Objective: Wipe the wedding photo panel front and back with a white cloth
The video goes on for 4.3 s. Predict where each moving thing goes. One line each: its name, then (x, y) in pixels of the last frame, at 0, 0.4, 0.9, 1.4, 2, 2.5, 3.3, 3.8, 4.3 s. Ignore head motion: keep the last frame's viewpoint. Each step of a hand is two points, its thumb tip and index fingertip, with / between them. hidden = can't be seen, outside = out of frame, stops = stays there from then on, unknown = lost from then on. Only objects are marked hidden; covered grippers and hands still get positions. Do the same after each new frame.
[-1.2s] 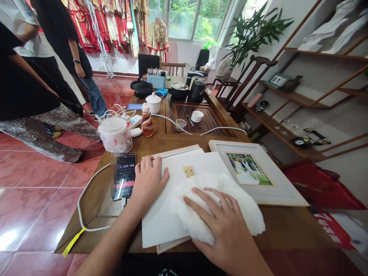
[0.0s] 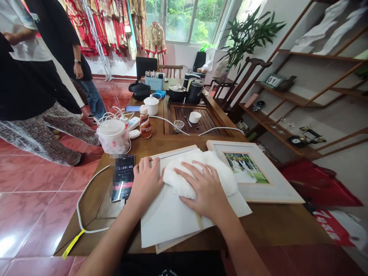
fluffy white cloth: (201, 176) (209, 191) (205, 183) (202, 176) (209, 190) (212, 196) (212, 196) (205, 177) (212, 192)
right hand: (183, 193)/(176, 171) (191, 211)/(182, 185) (189, 203)/(180, 180) (185, 192)/(177, 171) (192, 207)/(182, 183) (194, 216)/(184, 190) (195, 217)/(186, 190) (187, 194)/(180, 172) (193, 212)/(185, 186)

